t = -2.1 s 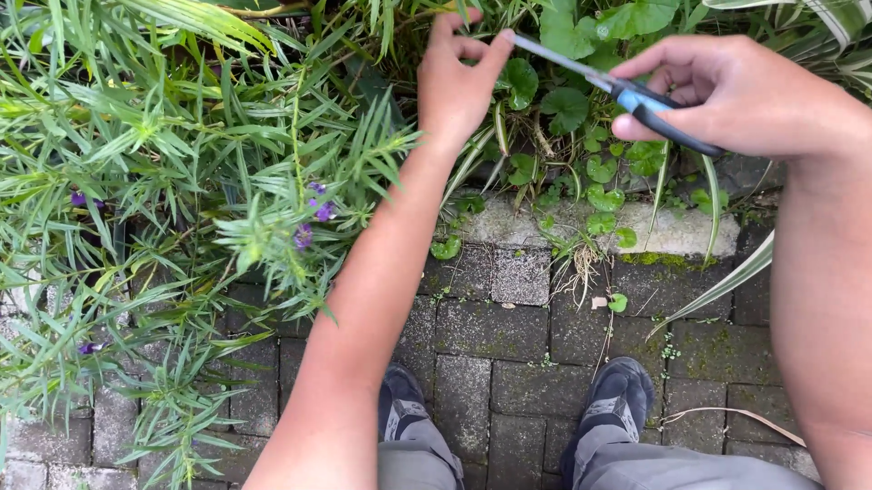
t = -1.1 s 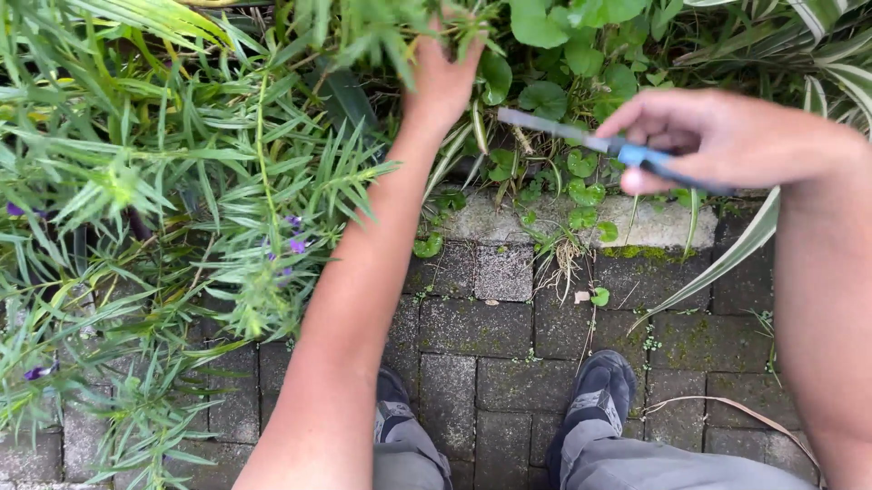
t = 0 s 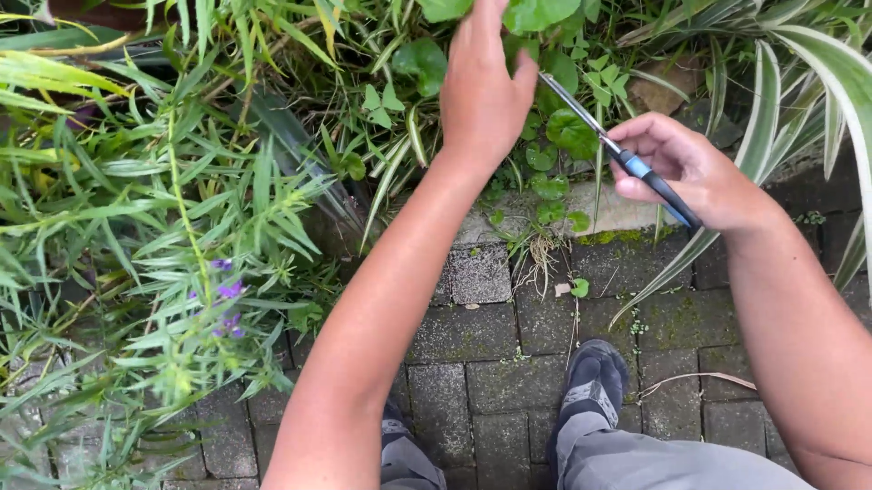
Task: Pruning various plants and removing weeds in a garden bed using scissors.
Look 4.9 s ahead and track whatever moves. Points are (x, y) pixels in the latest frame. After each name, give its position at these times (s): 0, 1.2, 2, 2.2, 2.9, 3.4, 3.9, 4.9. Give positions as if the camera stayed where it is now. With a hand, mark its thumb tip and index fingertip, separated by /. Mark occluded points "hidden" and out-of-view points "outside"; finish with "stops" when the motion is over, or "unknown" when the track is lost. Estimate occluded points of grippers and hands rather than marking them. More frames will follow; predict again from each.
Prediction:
blue and black scissors: (620, 154) (584, 136) (617, 138) (613, 149) (600, 151) (628, 150) (602, 234) (540, 285)
left hand: (523, 53)/(516, 3) (460, 51)/(467, 54) (539, 56)/(530, 43) (549, 78)/(531, 45) (519, 72)/(526, 49) (507, 163)/(521, 150) (506, 258)/(516, 234) (459, 138)/(452, 133)
right hand: (622, 190)/(608, 145) (573, 168)/(588, 123) (599, 167)/(620, 123) (596, 175)/(614, 128) (585, 179)/(601, 134) (605, 169)/(636, 124) (582, 252)/(598, 204) (534, 304)/(527, 272)

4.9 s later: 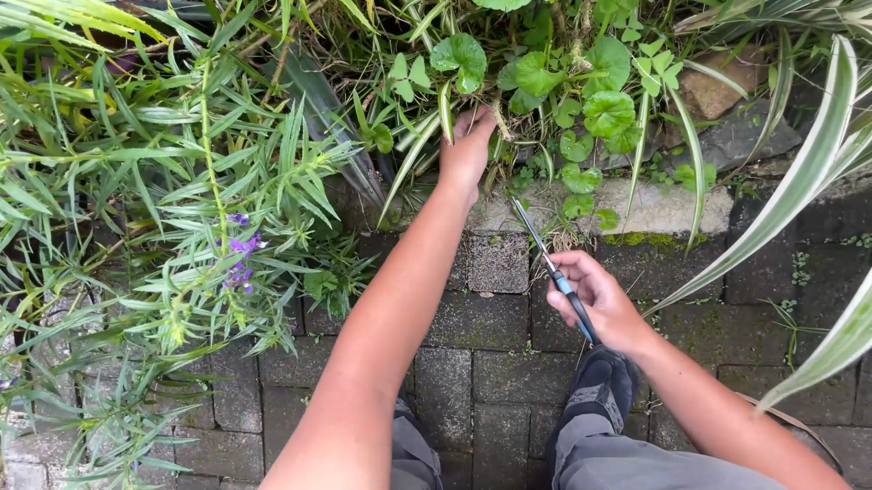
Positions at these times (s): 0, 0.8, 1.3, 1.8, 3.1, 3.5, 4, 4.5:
blue and black scissors: (559, 278) (575, 266) (587, 251) (583, 247) (582, 247) (582, 250) (583, 246) (590, 244)
left hand: (492, 117)/(485, 112) (503, 237)/(510, 239) (506, 185)/(487, 165) (515, 151)/(501, 134) (506, 231)/(490, 234) (505, 190)/(492, 181) (501, 167)/(495, 144) (500, 170)/(492, 157)
right hand: (550, 296)/(546, 263) (566, 284)/(565, 250) (577, 271)/(577, 236) (572, 269)/(572, 234) (573, 267)/(576, 232) (572, 270)/(575, 236) (573, 266)/(577, 233) (578, 264)/(583, 230)

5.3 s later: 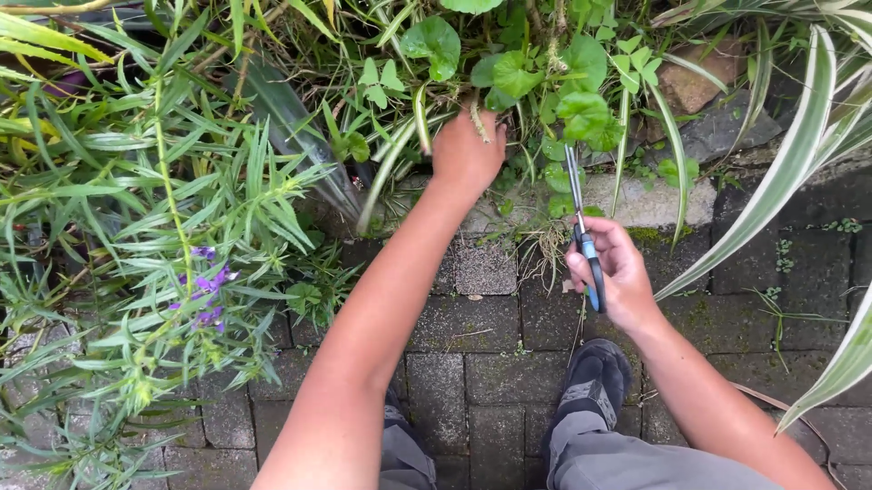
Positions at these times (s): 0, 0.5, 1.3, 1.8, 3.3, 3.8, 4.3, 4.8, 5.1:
blue and black scissors: (583, 238) (587, 244) (584, 245) (581, 250) (583, 252) (554, 286) (497, 317) (509, 324) (549, 335)
left hand: (504, 135)/(491, 140) (496, 123)/(487, 122) (480, 227)/(492, 213) (489, 138)/(478, 120) (482, 181)/(478, 181) (405, 296)/(424, 280) (424, 233)/(429, 223) (473, 202)/(467, 202) (474, 237)/(470, 238)
right hand: (572, 258)/(578, 223) (575, 262)/(580, 225) (572, 264)/(577, 228) (569, 268)/(575, 230) (571, 271)/(576, 234) (544, 302)/(547, 259) (519, 338)/(500, 309) (528, 345)/(512, 319) (559, 366)/(549, 325)

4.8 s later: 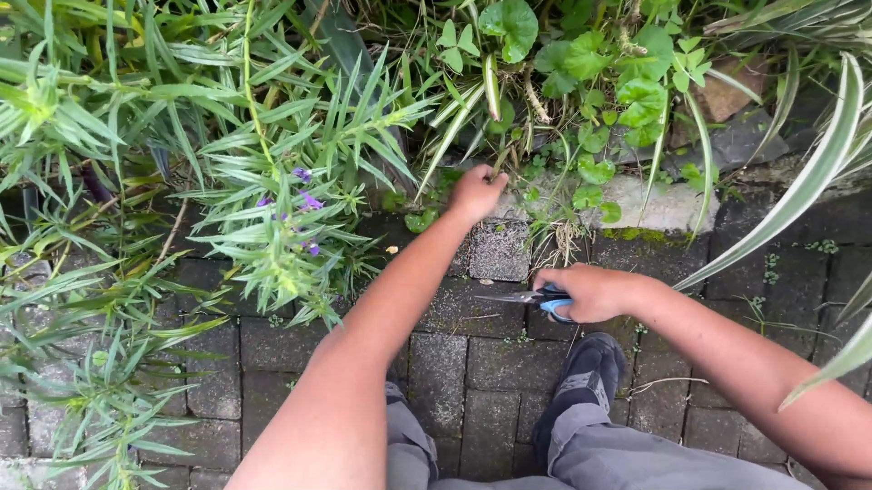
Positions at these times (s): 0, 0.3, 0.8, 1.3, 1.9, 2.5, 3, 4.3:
blue and black scissors: (540, 298) (572, 313) (574, 320) (571, 322) (565, 331) (596, 241) (524, 101) outside
clump of dry grass and roots: (561, 240) (561, 240) (562, 239) (533, 225) (553, 284) stops
left hand: (510, 180)/(499, 181) (505, 215)/(498, 216) (553, 236)/(562, 230) (543, 211)/(547, 212) (524, 238)/(533, 228) (333, 151)/(314, 111) (261, 258)/(250, 179) (494, 196)/(479, 143)
right hand: (559, 318)/(541, 294) (583, 341)/(570, 304) (582, 346)/(571, 311) (580, 350)/(567, 314) (582, 359)/(559, 324) (609, 278)/(571, 239) (572, 180)/(475, 105) (589, 69)/(625, 12)

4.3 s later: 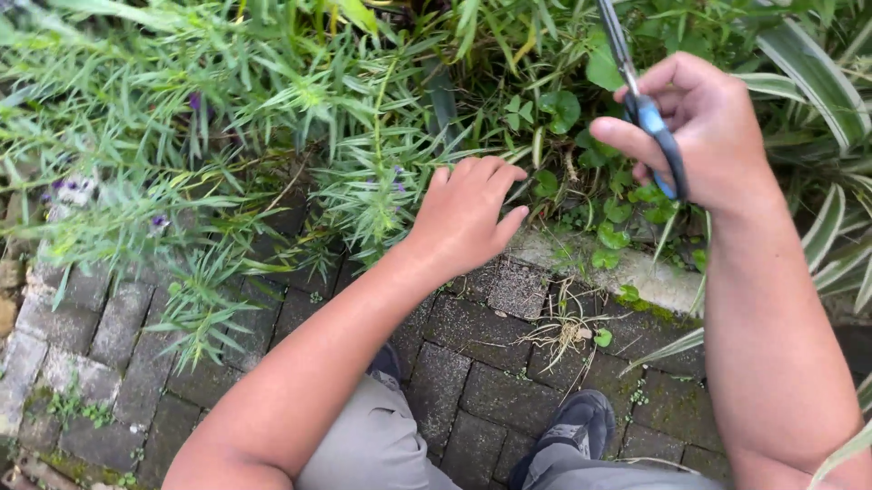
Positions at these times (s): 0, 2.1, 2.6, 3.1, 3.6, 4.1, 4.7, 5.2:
blue and black scissors: (640, 106) (680, 77) (684, 80) (681, 83) (698, 75) (661, 66) (642, 76) (656, 78)
right hand: (596, 137)/(624, 112) (639, 103)/(652, 73) (640, 103)/(653, 67) (636, 102)/(649, 70) (648, 102)/(668, 63) (614, 98)/(633, 53) (598, 103)/(616, 64) (603, 109)/(625, 70)

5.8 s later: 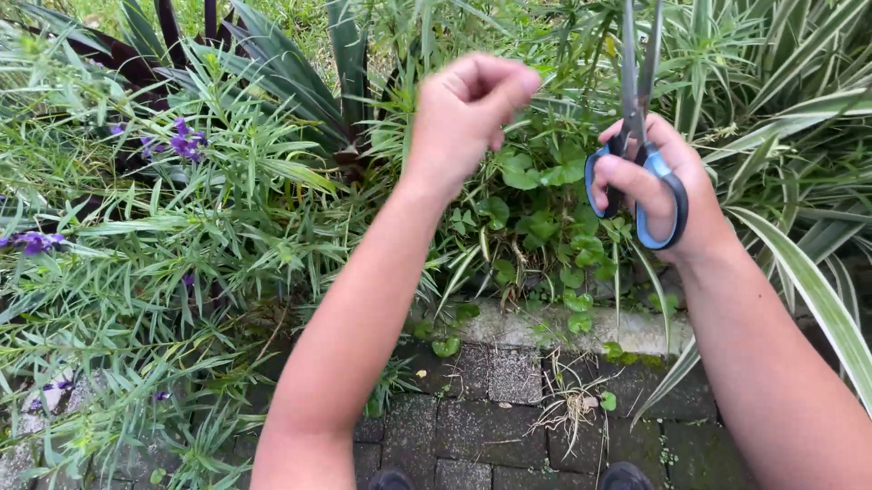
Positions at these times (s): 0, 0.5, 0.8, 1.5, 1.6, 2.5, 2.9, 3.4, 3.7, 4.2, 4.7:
blue and black scissors: (636, 143) (663, 150) (652, 206) (660, 234) (649, 258) (589, 361) (610, 343) (656, 324) (631, 334) (656, 320) (656, 324)
left hand: (533, 84)/(527, 92) (547, 192)/(536, 179) (546, 249)/(535, 210) (522, 294)/(534, 262) (522, 294)/(535, 262) (533, 314)/(535, 312) (572, 304)/(566, 306) (574, 296)/(564, 297) (588, 291)/(573, 293) (539, 268)/(548, 281) (541, 316)/(535, 333)
right hand: (599, 167)/(604, 144) (636, 161)/(632, 156) (637, 227)/(627, 218) (642, 261)/(646, 245) (634, 289)/(635, 269) (576, 380)/(579, 360) (589, 350)/(592, 333) (632, 330)/(637, 318) (612, 338)/(615, 326) (633, 324)/(638, 313) (633, 326)/(640, 315)

